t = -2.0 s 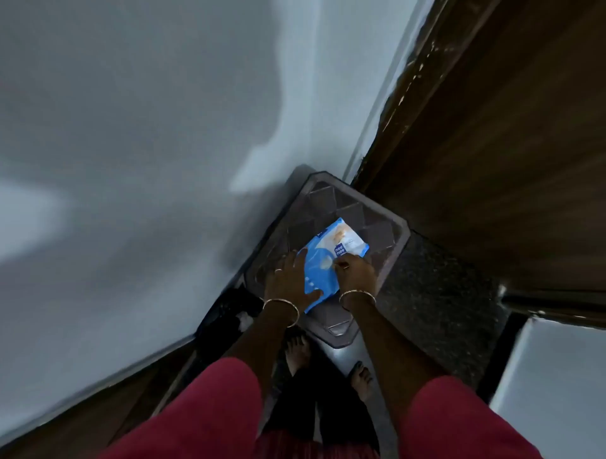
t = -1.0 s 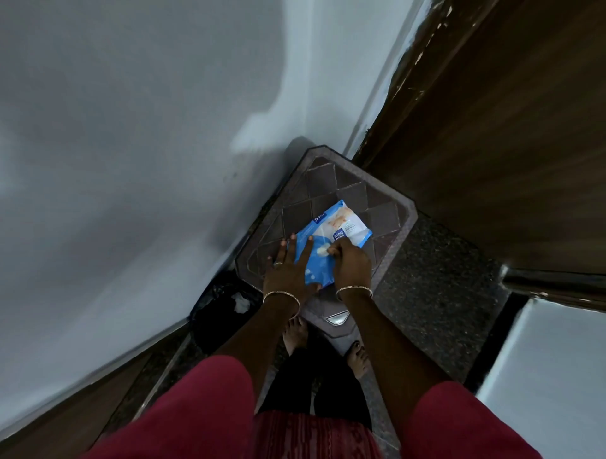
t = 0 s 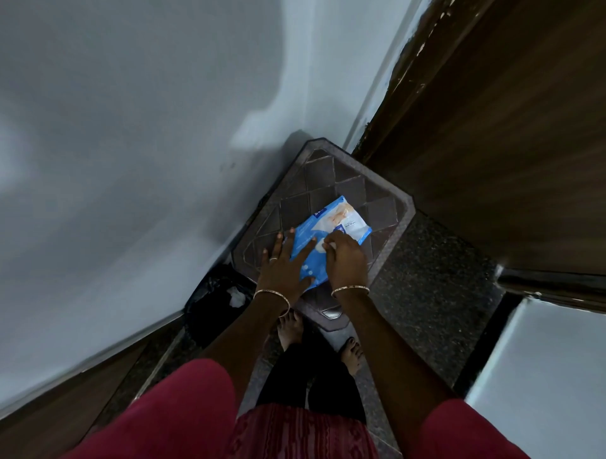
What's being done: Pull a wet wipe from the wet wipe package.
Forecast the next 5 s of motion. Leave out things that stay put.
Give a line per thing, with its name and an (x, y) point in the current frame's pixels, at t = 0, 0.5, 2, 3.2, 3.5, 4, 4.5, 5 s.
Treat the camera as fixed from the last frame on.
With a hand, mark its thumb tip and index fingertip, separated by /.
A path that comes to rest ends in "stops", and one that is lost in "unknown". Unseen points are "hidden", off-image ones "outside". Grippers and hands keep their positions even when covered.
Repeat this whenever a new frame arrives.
white wet wipe: (321, 246) (322, 242) (330, 240) (348, 242) (362, 234) (367, 241) (370, 230) (433, 203)
left hand: (314, 278)/(312, 236) (313, 254)/(310, 236) (313, 237)/(305, 238) (309, 275)/(309, 232) (318, 235)/(315, 223) (353, 232)/(352, 232) (365, 224)/(370, 223) (321, 240)/(328, 241)
right hand: (330, 242)/(329, 238) (336, 243)/(334, 241) (352, 239)/(352, 238) (378, 230)/(378, 226) (380, 223)/(382, 222) (390, 221)/(413, 219) (382, 227)/(382, 224) (452, 203)/(460, 200)

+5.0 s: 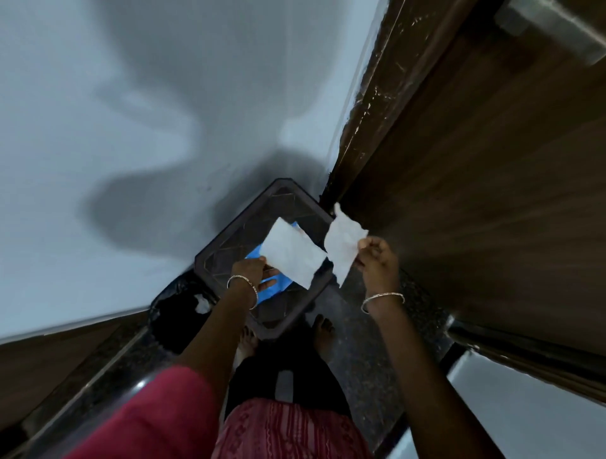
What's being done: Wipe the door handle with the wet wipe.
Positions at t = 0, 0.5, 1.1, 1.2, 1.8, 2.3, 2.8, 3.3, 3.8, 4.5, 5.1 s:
white wet wipe: (344, 243) (376, 243) (513, 196) (537, 188) (584, 3) (538, 20) (555, 35) (545, 37) (530, 6) (568, 31) (579, 67)
white wet wipe: (292, 252) (280, 261) (259, 252) stops
left hand: (264, 259)/(270, 261) (266, 258)/(258, 260) (488, 183)/(486, 178) (508, 168)/(509, 159) (501, 61)/(514, 61) (495, 25)/(506, 27) (483, 46)/(493, 48) (470, 71)/(489, 62) (473, 60)/(486, 52) (504, 37)/(517, 42) (543, 66)/(557, 54)
right hand: (359, 246)/(361, 245) (399, 236)/(389, 229) (601, 177)/(532, 176) (605, 177)/(546, 167) (571, 40)/(587, 17) (550, 10)/outside (567, 60)/(593, 20) (556, 71)/(582, 21) (530, 39)/(550, 3) outside/(555, 16) outside/(591, 46)

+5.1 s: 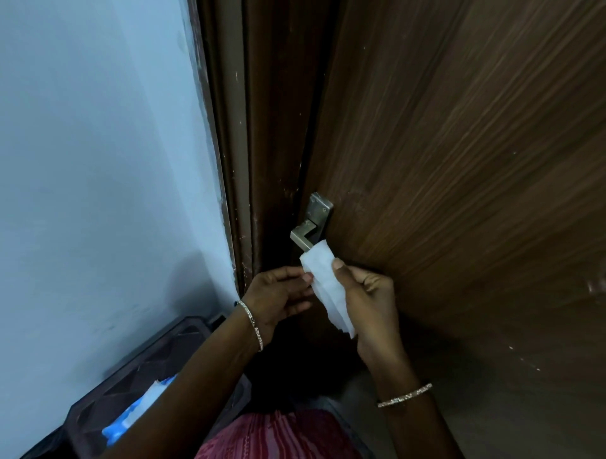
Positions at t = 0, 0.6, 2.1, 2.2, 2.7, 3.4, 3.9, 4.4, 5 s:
white wet wipe: (327, 284) (295, 252) (304, 218) (301, 219) (306, 217) (307, 214) (324, 197) (305, 217) (309, 207)
left hand: (312, 278)/(314, 273) (283, 236)/(285, 232) (311, 215)/(305, 215) (311, 215)/(305, 213) (307, 229)/(308, 222) (301, 205)/(303, 208) (321, 211)/(322, 194) (308, 212)/(303, 203) (312, 203)/(306, 190)
right hand: (337, 262)/(325, 274) (326, 263)/(324, 248) (326, 267)/(328, 256) stops

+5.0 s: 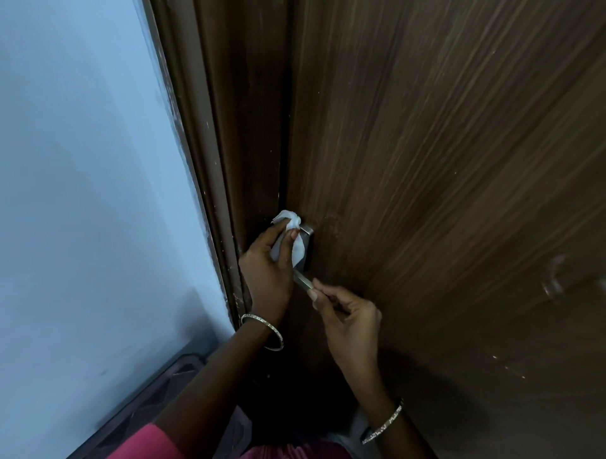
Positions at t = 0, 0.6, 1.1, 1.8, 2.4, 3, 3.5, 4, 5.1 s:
white wet wipe: (291, 235) (290, 258) (291, 264) (294, 263) (293, 265) (295, 262) (289, 270) (303, 291) (294, 290)
left hand: (292, 231)/(286, 218) (284, 243)/(287, 252) (284, 248)/(283, 251) (285, 248)/(295, 260) (281, 248)/(294, 260) (293, 245)/(301, 256) (284, 254)/(295, 259) (296, 280)/(315, 288) (282, 253)/(292, 272)
right hand: (314, 295)/(315, 283) (314, 294)/(315, 281) (314, 293)/(315, 280) (315, 292)/(316, 280) (317, 294)/(315, 281) (318, 294)/(317, 279) (318, 294)/(316, 281) (337, 296)/(323, 286) (276, 286)/(286, 275)

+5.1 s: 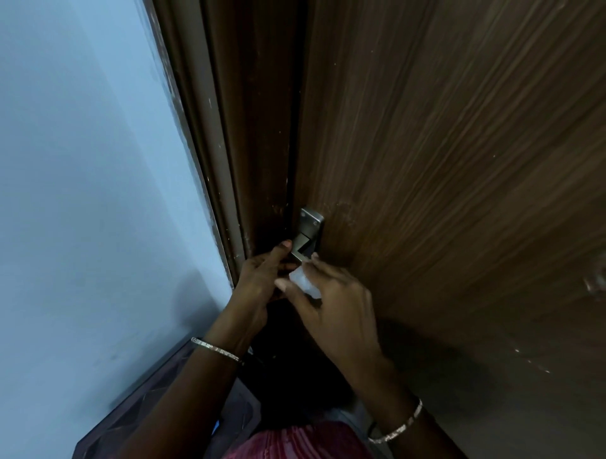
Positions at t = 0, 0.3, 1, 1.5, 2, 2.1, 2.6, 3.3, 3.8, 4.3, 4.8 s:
white wet wipe: (305, 280) (311, 290) (315, 285) (316, 231) (317, 204) (331, 224) (293, 208) (300, 220) (297, 220) (308, 225) (306, 230)
right hand: (286, 277)/(296, 265) (316, 271)/(318, 263) (317, 277)/(318, 267) (332, 219)/(330, 213) (331, 180)/(329, 181) (346, 204)/(343, 200) (305, 223)/(304, 207) (315, 246)/(312, 217) (313, 247)/(306, 215) (319, 235)/(317, 221) (320, 234)/(320, 224)

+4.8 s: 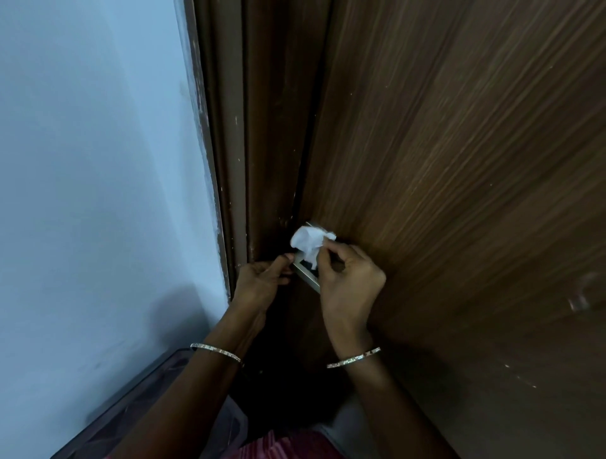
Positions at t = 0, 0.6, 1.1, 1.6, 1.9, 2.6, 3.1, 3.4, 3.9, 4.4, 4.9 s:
white wet wipe: (311, 242) (315, 226) (322, 220) (306, 221) (309, 222) (305, 222) (297, 239) (306, 222) (294, 248) (300, 240) (297, 240)
left hand: (291, 254)/(296, 264) (291, 254)/(295, 267) (291, 254)/(293, 268) (291, 253)/(294, 268) (291, 252)/(294, 269) (300, 239)/(297, 219) (290, 243)/(298, 240) (294, 222)/(302, 215) (272, 251)/(305, 264) (268, 268)/(286, 266) (299, 242)/(299, 241)
right hand: (324, 247)/(324, 238) (328, 236)/(328, 225) (337, 235)/(341, 219) (319, 251)/(320, 227) (319, 261)/(322, 228) (331, 282)/(328, 263) (329, 295)/(326, 282) stops

